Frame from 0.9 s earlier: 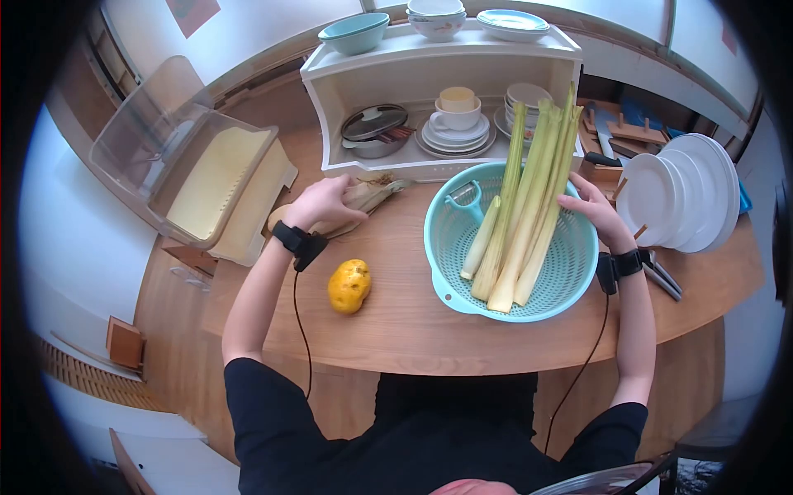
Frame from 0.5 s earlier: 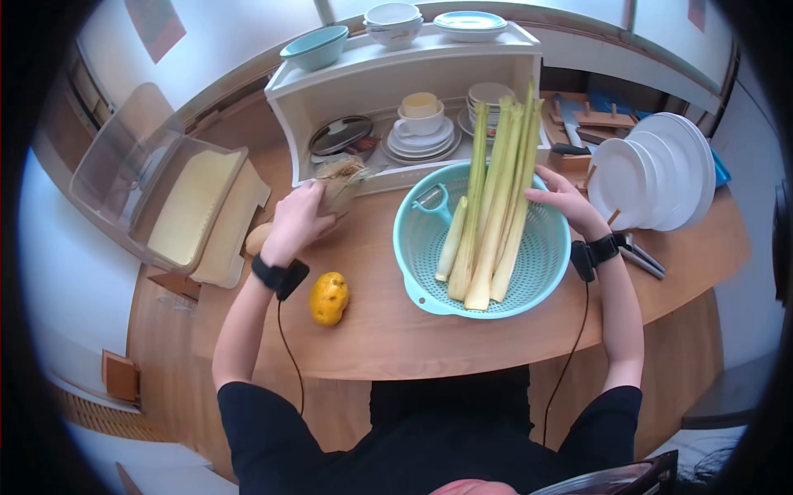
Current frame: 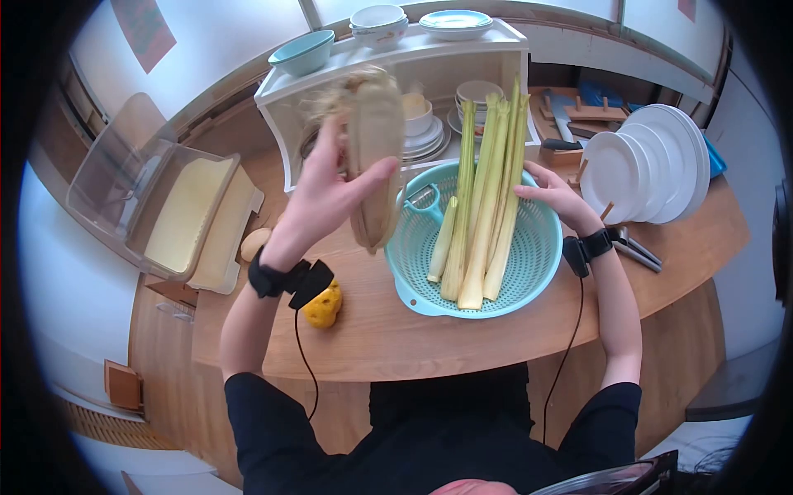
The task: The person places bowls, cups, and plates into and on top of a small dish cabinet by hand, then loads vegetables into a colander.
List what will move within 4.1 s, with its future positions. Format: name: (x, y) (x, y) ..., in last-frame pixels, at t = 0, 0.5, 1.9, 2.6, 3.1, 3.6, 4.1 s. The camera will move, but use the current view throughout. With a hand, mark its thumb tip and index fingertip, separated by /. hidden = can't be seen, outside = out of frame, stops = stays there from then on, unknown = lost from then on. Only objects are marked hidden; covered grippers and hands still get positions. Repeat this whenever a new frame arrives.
corn in pale husk: (373, 158) (389, 151) (432, 192) stops
yellow potato: (322, 303) (322, 303) (326, 302) (511, 256) (517, 265) stops
two-segment lotus root: (266, 239) (266, 239) (266, 239) (266, 239) (273, 231) (287, 215) (430, 221)
left hand: (391, 164)/(365, 118) (401, 139)/(369, 99) (340, 306)/(323, 283) (526, 246)/(522, 195) (285, 236)/(278, 218) (309, 215)/(303, 200) (458, 218)/(446, 175)

